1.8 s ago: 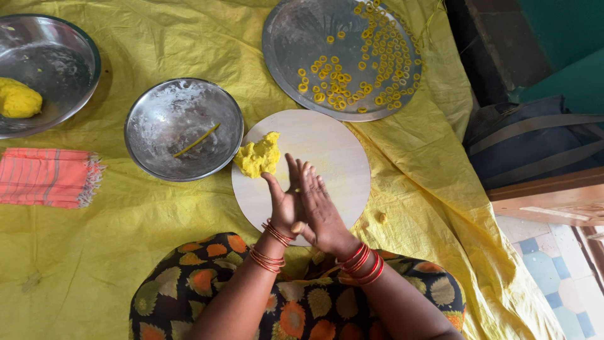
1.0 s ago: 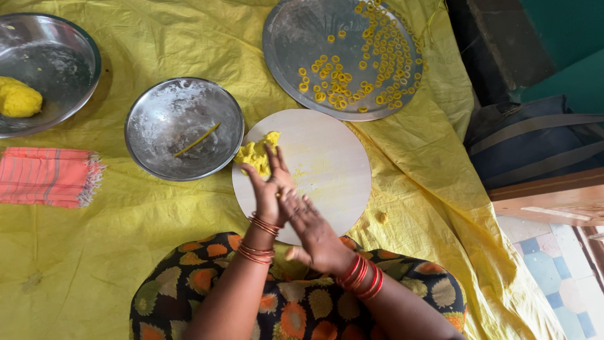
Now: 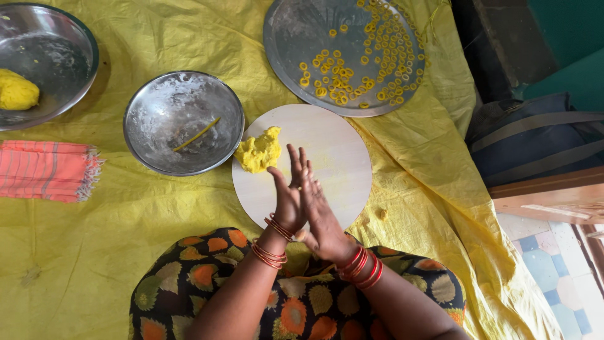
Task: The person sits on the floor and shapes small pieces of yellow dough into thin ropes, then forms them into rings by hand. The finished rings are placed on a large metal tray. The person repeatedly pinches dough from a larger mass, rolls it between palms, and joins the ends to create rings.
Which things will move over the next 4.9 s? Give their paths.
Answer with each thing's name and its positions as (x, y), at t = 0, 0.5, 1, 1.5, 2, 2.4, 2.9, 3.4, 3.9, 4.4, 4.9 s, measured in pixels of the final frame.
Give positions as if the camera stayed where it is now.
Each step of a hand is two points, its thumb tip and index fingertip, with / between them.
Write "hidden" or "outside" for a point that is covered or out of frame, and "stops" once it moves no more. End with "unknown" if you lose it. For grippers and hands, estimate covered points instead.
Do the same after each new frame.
short yellow dough rope: (286, 195) (285, 196) (279, 202) (281, 200) (298, 185) (305, 191) (295, 193) (297, 190) (290, 193) (281, 192) (278, 195)
left hand: (264, 171)/(288, 143) (240, 168)/(273, 136) (236, 169)/(267, 139) (235, 169)/(266, 141) (246, 161)/(279, 136) (258, 166)/(294, 140) (251, 165)/(291, 140) (258, 168)/(296, 148) (252, 168)/(289, 142) (242, 163)/(277, 136) (237, 164)/(269, 135)
right hand: (298, 237)/(304, 181) (292, 257)/(303, 195) (287, 273)/(289, 208) (300, 261)/(289, 206) (311, 223)/(314, 179) (312, 196)/(309, 187) (298, 220)/(305, 175) (293, 226)/(309, 170) (294, 239)/(300, 179) (289, 253)/(293, 191) (288, 260)/(286, 200)

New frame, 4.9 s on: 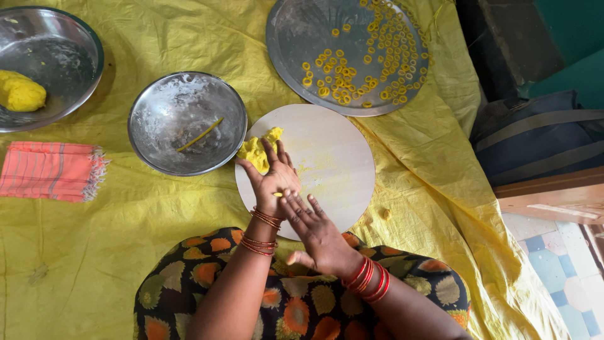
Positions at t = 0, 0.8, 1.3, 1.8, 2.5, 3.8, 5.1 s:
short yellow dough rope: (279, 195) (289, 196) (293, 194) (291, 193) (309, 197) (311, 190) (299, 185)
left hand: (238, 163)/(270, 134) (243, 163)/(282, 134) (258, 172)/(294, 147) (248, 164)/(287, 139) (262, 157)/(305, 147) (263, 155)/(303, 139) (267, 164)/(308, 144)
right hand: (289, 259)/(288, 199) (310, 237)/(308, 178) (285, 228)/(303, 170) (291, 239)/(305, 175) (338, 181)/(334, 157) (318, 195)/(318, 186) (294, 231)/(301, 176)

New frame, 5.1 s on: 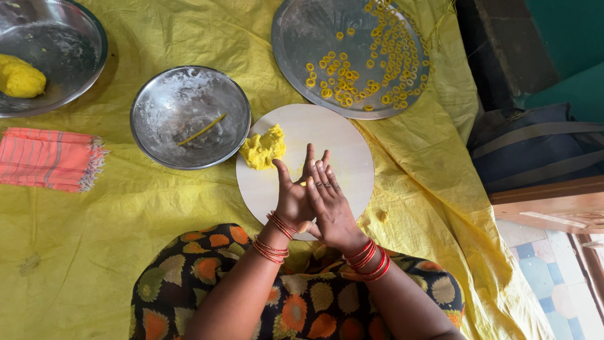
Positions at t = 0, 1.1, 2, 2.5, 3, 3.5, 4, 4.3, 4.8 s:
short yellow dough rope: (303, 184) (290, 191) (294, 191) (291, 193) (286, 193) (289, 193) (295, 183) (301, 188) (299, 192)
left hand: (271, 162)/(312, 144) (246, 157)/(288, 131) (259, 162)/(300, 140) (248, 155)/(290, 130) (247, 160)/(287, 134) (250, 163)/(288, 138) (254, 156)/(298, 133) stops
right hand: (297, 229)/(306, 175) (310, 245)/(317, 187) (293, 242)/(301, 185) (318, 234)/(322, 177) (293, 249)/(298, 190) (295, 245)/(297, 188) (338, 218)/(326, 176) (337, 212)/(333, 171) (314, 234)/(319, 180)

